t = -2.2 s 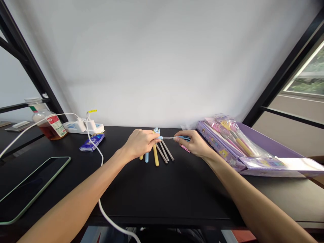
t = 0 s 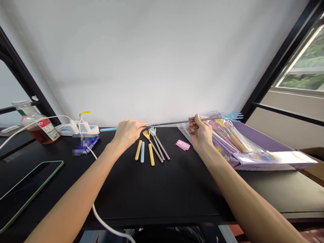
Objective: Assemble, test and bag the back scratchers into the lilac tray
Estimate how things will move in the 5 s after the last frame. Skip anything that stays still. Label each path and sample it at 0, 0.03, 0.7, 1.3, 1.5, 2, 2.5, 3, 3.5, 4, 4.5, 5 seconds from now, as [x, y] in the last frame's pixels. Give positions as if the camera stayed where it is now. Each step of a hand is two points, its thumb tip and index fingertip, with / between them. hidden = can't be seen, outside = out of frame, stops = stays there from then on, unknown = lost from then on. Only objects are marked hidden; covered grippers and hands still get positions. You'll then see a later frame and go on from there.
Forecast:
blue telescopic back scratcher: [171, 124] [172, 124] [160, 125] [159, 126] [158, 127] [167, 126] [169, 125] [143, 132] [164, 125] [161, 129] [167, 129] [172, 126]
left hand: [142, 127]/[146, 128] [141, 127]/[145, 127] [146, 127]/[146, 128] [151, 127]/[157, 126] [151, 128]/[155, 129] [151, 127]/[153, 132] [149, 127]/[149, 129] [161, 130]/[158, 132] [153, 130]/[149, 132] [159, 132]/[156, 130] [159, 132]/[157, 131] [155, 131]/[155, 131]
right hand: [198, 110]/[191, 120] [198, 110]/[191, 120] [193, 115]/[190, 120] [212, 108]/[201, 115] [214, 107]/[204, 115] [223, 108]/[214, 117] [251, 117]/[243, 121] [191, 117]/[193, 125] [199, 114]/[199, 125] [175, 126]/[174, 129] [185, 119]/[188, 125] [201, 114]/[199, 121]

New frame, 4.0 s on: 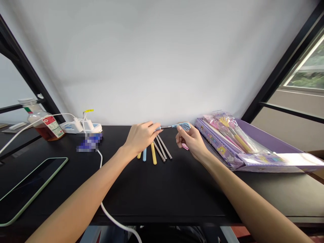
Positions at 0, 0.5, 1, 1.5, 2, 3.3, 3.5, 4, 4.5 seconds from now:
blue telescopic back scratcher: [163, 128] [170, 127] [174, 125] [189, 125] [174, 124] [166, 126] [164, 128] [166, 129] [165, 135]
left hand: [161, 130]/[158, 129] [161, 131]/[159, 130] [157, 130]/[157, 130] [149, 128]/[150, 130] [159, 127]/[165, 129] [160, 130]/[152, 133] [160, 132]/[152, 135] [168, 132]/[161, 133] [161, 136]/[153, 139]
right hand: [178, 124]/[176, 128] [189, 118]/[191, 124] [205, 113]/[202, 120] [256, 115]/[248, 120] [265, 103]/[251, 122] [197, 116]/[198, 126] [188, 122]/[190, 132] [185, 122]/[185, 133] [174, 139]/[176, 144]

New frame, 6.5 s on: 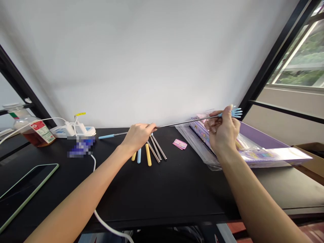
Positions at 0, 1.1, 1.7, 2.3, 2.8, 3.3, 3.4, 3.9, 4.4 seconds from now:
blue telescopic back scratcher: [171, 125] [166, 129] [167, 131] [171, 139] [159, 133] [158, 137] [158, 134] [146, 127] [162, 120]
clear plastic sleeve bag: hidden hidden hidden hidden [200, 148] [197, 147] [199, 141] [140, 129] [150, 135]
left hand: [155, 128]/[155, 130] [164, 132]/[161, 131] [144, 131]/[144, 133] [164, 143]/[154, 142] [156, 137]/[156, 136] [156, 140]/[157, 140] [158, 136]/[157, 140] [150, 123]/[153, 127] [149, 123]/[147, 119]
right hand: [229, 102]/[213, 116] [183, 118]/[173, 119] [193, 118]/[192, 128] [178, 127]/[182, 140] [193, 133]/[194, 132] [200, 139]/[197, 136] [201, 134]/[198, 131] [154, 138]/[154, 140] [163, 128]/[163, 134]

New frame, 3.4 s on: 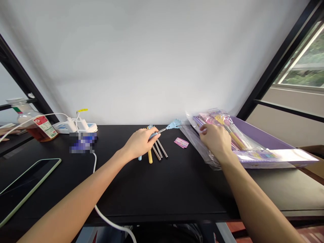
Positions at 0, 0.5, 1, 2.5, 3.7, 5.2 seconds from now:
blue telescopic back scratcher: [159, 132] [147, 125] [164, 118] [184, 133] [145, 126] [161, 149]
clear plastic sleeve bag: [200, 140] [142, 126] [151, 133] [140, 130] [141, 122] [161, 146]
left hand: [160, 134]/[159, 138] [152, 120]/[155, 125] [151, 121]/[149, 116] [148, 123]/[141, 121] [156, 127]/[154, 124] [151, 125]/[149, 121]
right hand: [203, 133]/[200, 131] [156, 136]/[155, 138] [165, 126]/[165, 132] [189, 133]/[189, 134] [165, 143]/[171, 139] [174, 164]/[178, 161]

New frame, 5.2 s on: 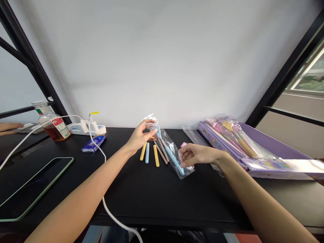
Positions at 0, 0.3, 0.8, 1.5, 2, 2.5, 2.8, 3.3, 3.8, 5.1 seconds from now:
blue telescopic back scratcher: [169, 153] [176, 168] [179, 185] [178, 181] [177, 182] [180, 184] [180, 183] [181, 184] [181, 184] [184, 168]
clear plastic sleeve bag: [169, 150] [181, 174] [185, 191] [183, 188] [182, 188] [185, 190] [185, 190] [185, 189] [185, 189] [189, 175]
pink label card: [184, 144] [184, 144] [188, 146] [189, 142] [175, 137] [168, 137] [169, 137] [169, 138] [166, 141] [173, 126]
left hand: [159, 129]/[157, 124] [167, 145]/[165, 136] [169, 148]/[170, 142] [165, 135]/[164, 139] [167, 131]/[166, 136] [169, 131]/[169, 137] [170, 131]/[169, 136] [171, 130]/[170, 136] [169, 130]/[169, 135] [173, 135]/[171, 131]
right hand: [182, 169]/[186, 166] [182, 150]/[187, 151] [190, 149]/[190, 143] [190, 145]/[192, 144] [182, 136]/[179, 136] [179, 136]/[174, 136] [179, 136]/[174, 136] [177, 135]/[169, 136] [172, 143]/[165, 141] [173, 142]/[179, 149]

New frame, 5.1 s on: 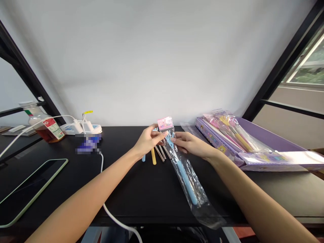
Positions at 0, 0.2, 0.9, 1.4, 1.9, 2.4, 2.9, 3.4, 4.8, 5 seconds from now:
blue telescopic back scratcher: [180, 165] [179, 164] [175, 149] [200, 130] [240, 135] [245, 138] stops
clear plastic sleeve bag: [185, 172] [184, 171] [179, 150] [200, 130] [239, 134] [246, 137] stops
pink label card: [165, 124] [161, 123] [149, 120] [173, 96] [219, 112] hidden hidden hidden hidden hidden
metal shaft with blue claw: hidden hidden hidden hidden hidden hidden [163, 143] [168, 136] [180, 122] [184, 122]
light blue handle: [144, 158] [144, 158] [144, 158] [144, 158] [144, 158] [144, 158] [144, 158] [141, 153] [146, 134] [147, 133]
left hand: [169, 132]/[167, 128] [168, 133]/[167, 135] [167, 129]/[162, 132] [176, 122]/[172, 122] [222, 139]/[221, 137] [183, 130]/[180, 132] [141, 143]/[137, 142] [146, 152]/[143, 146] [155, 137]/[158, 136] [156, 135]/[159, 134]
right hand: [168, 140]/[175, 146] [168, 139]/[178, 146] [170, 147]/[172, 151] [195, 125]/[195, 117] [234, 129]/[237, 122] [205, 123]/[200, 122] [166, 147]/[164, 141] [169, 141]/[169, 133] [172, 125]/[176, 124] [172, 127]/[175, 125]

